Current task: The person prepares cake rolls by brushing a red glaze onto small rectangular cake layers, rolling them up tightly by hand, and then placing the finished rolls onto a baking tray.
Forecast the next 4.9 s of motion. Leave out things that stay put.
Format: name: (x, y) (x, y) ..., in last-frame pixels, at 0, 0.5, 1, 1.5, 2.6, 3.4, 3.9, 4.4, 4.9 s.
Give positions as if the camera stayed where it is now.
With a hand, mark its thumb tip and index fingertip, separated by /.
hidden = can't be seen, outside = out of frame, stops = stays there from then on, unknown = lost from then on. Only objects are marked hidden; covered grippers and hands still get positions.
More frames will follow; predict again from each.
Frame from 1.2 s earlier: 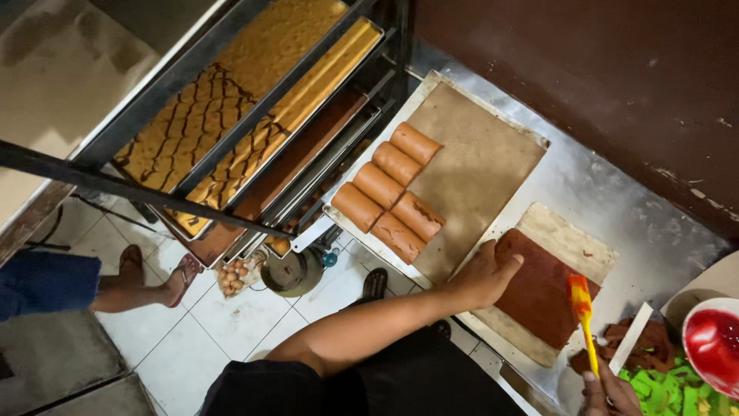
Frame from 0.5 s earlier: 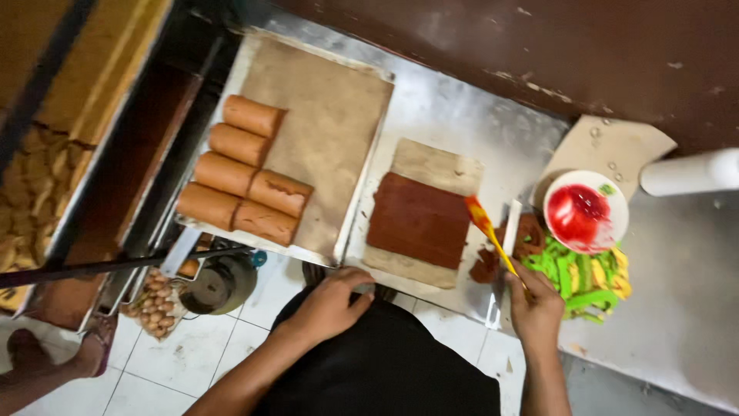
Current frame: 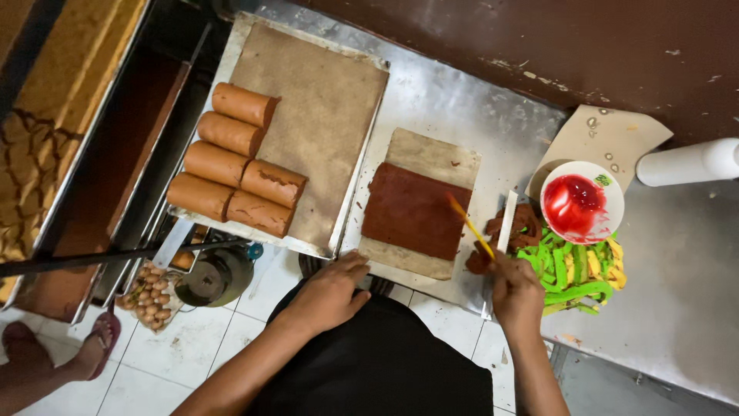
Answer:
yellow spatula brush: (473, 229) (419, 254) (519, 239) (633, 222) (567, 239) (392, 228) (395, 194) (398, 176) (495, 204)
left hand: (368, 294)/(369, 265) (368, 295)/(374, 278) (299, 316)/(279, 333) (262, 322)/(249, 313) (259, 318)/(251, 315) (258, 299)/(254, 299) (248, 296)/(246, 296) (251, 296)/(251, 295) (258, 299)/(256, 295)
right hand: (496, 267)/(493, 249) (464, 287)/(463, 270) unknown

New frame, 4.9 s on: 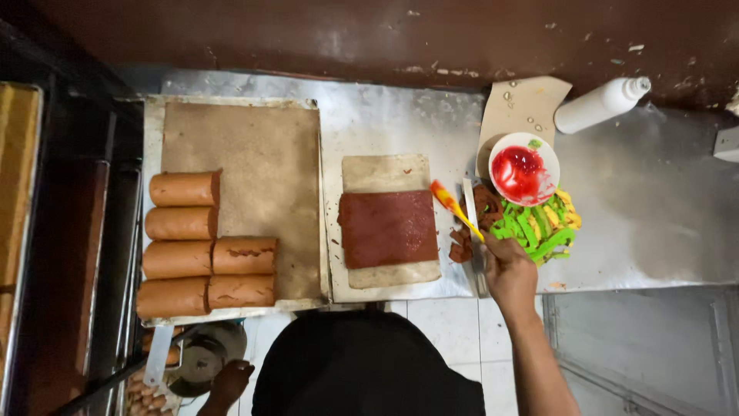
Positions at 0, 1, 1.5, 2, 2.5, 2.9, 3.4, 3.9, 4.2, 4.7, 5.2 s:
yellow spatula brush: (457, 211) (527, 216) stops
small parchment paper sheet: (390, 221) (390, 221) (390, 221) (390, 221) (382, 224) (380, 200) stops
left hand: (262, 364)/(258, 359) (293, 359)/(299, 378) (348, 306)/(348, 309) (368, 275)/(371, 277) (360, 285)/(354, 290) (359, 240)/(351, 239) (380, 254)/(364, 236) (375, 271)/(373, 269) (379, 270)/(382, 265) (373, 269)/(381, 258) (367, 267)/(376, 258)
right hand: (485, 248)/(482, 232) (521, 267)/(513, 265) (492, 249)/(491, 246) (406, 274)/(415, 270) (415, 281)/(409, 281) (414, 236)/(413, 235) (411, 234)/(415, 229) (408, 263)/(398, 260) (402, 269)/(393, 261) (402, 270)/(387, 259) (400, 267)/(384, 257)

